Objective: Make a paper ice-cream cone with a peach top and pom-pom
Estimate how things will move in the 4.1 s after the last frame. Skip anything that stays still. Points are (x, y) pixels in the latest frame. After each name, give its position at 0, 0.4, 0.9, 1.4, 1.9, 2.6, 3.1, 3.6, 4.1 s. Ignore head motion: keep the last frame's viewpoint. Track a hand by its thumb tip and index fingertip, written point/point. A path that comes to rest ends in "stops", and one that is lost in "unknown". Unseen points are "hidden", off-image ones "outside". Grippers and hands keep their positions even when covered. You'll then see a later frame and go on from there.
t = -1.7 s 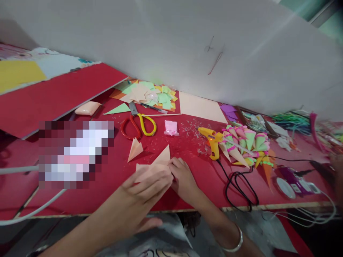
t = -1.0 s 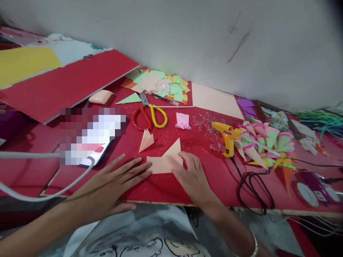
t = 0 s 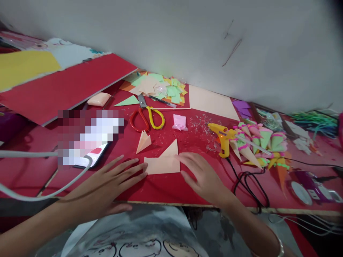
peach paper sheet: (165, 162) (168, 160) (167, 178) (175, 186) (182, 181) (183, 183) (176, 174) (176, 164) (176, 164)
left hand: (133, 206)/(149, 175) (155, 177)/(163, 161) (151, 190)/(159, 183) (162, 214)/(167, 193) (163, 176)/(170, 169) (164, 179)/(175, 165) (131, 142)/(126, 122) (173, 187)/(177, 168) (177, 182)/(179, 161)
right hand: (185, 172)/(176, 159) (174, 176)/(167, 174) (184, 184)/(179, 181) (187, 172)/(179, 177) (185, 161)/(180, 162) (190, 167)/(185, 165) (187, 168)/(183, 156) (186, 159)/(185, 145) (189, 164)/(190, 151)

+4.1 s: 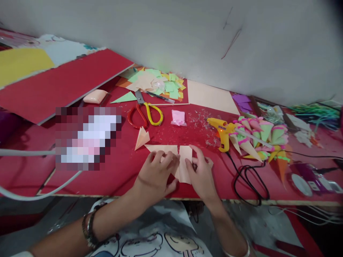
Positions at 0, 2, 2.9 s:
peach paper sheet: (176, 160) (167, 151) (159, 141)
left hand: (177, 177)/(179, 157) (144, 78)/(143, 77) (155, 154)/(158, 158)
right hand: (188, 159)/(189, 147) (175, 160)/(177, 141) (173, 135)/(165, 135)

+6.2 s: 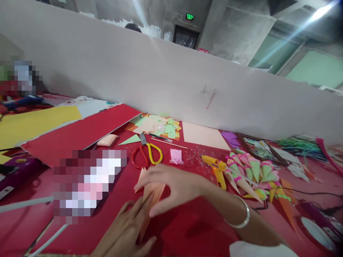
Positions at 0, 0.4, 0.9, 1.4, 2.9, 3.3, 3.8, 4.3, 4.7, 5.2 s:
peach paper sheet: (151, 201) (161, 201) (163, 214) (162, 206) (161, 201) (162, 200) (161, 200) (160, 200) (162, 196) (162, 200)
left hand: (146, 229)/(153, 200) (145, 238)/(157, 194) (146, 222)/(157, 212) (144, 223)/(154, 219) (147, 201)/(143, 209) (146, 200)/(141, 209) (142, 205)/(144, 203) (141, 208)/(151, 199) (138, 210)/(151, 204) (144, 204)/(148, 190)
right hand: (150, 205)/(139, 185) (173, 204)/(172, 204) (179, 212)/(173, 211) (178, 217)/(172, 215) (173, 199)/(179, 207) (174, 197)/(179, 206) (174, 197)/(178, 203) (171, 203)/(167, 196) (152, 222)/(143, 214) (186, 220)/(173, 211)

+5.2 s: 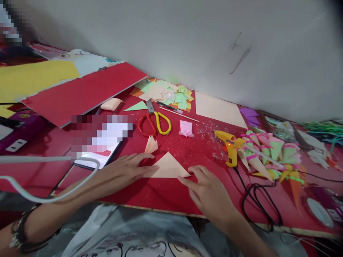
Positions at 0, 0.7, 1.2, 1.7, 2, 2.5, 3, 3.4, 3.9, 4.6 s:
peach paper sheet: (168, 168) (169, 167) (172, 155) (176, 175) (167, 186) (184, 171) (175, 179) (171, 175) (172, 171) (170, 173)
left hand: (151, 170)/(155, 158) (147, 173)/(159, 168) (141, 149)/(141, 128) (175, 169)/(175, 168) (172, 166)/(166, 173) (137, 141)/(138, 144) (169, 172)/(160, 182) (160, 173)/(151, 194) (155, 167)/(148, 192) (161, 158)/(151, 176)
right hand: (191, 187)/(179, 178) (180, 177)/(175, 165) (190, 166)/(187, 168) (181, 170)/(182, 174) (180, 171)/(184, 180) (203, 163)/(206, 171) (180, 168)/(179, 169) (195, 163)/(193, 167) (212, 151)/(206, 145) (175, 172)/(169, 167)

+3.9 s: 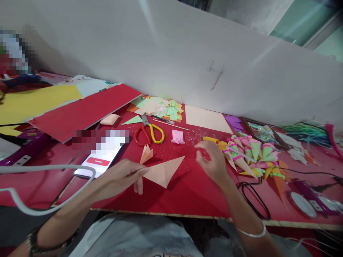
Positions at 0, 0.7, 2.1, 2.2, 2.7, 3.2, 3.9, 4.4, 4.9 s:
peach paper sheet: (165, 172) (163, 175) (167, 156) (161, 167) (165, 175) (166, 162) (160, 158) (163, 159) (165, 155)
left hand: (150, 170)/(144, 193) (154, 162)/(146, 178) (157, 175)/(164, 167) (165, 177)/(167, 164) (144, 168)/(153, 165) (148, 167)/(146, 176) (159, 167)/(157, 159) (156, 161)/(154, 174) (156, 162)/(155, 170)
right hand: (198, 153)/(193, 148) (167, 173)/(163, 170) (182, 163)/(180, 167) (181, 166)/(175, 166) (185, 171)/(178, 169) (184, 167)/(188, 174) (179, 166)/(180, 163) (178, 169)/(177, 167) (179, 162)/(186, 166)

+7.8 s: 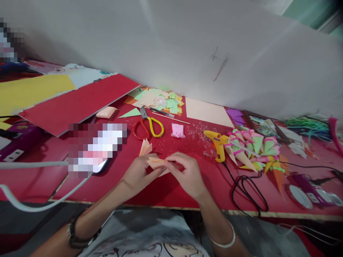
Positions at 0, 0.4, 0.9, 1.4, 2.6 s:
peach paper sheet: (159, 163) (166, 161) (166, 158) (160, 166) (171, 161)
left hand: (163, 166)/(166, 172) (166, 169)/(161, 175) (162, 164)/(157, 175) (157, 163)/(163, 160) (157, 164)/(167, 173)
right hand: (168, 164)/(165, 164) (173, 158)/(173, 164) (174, 158)/(171, 155) (173, 162)/(169, 155) (171, 163)/(171, 164)

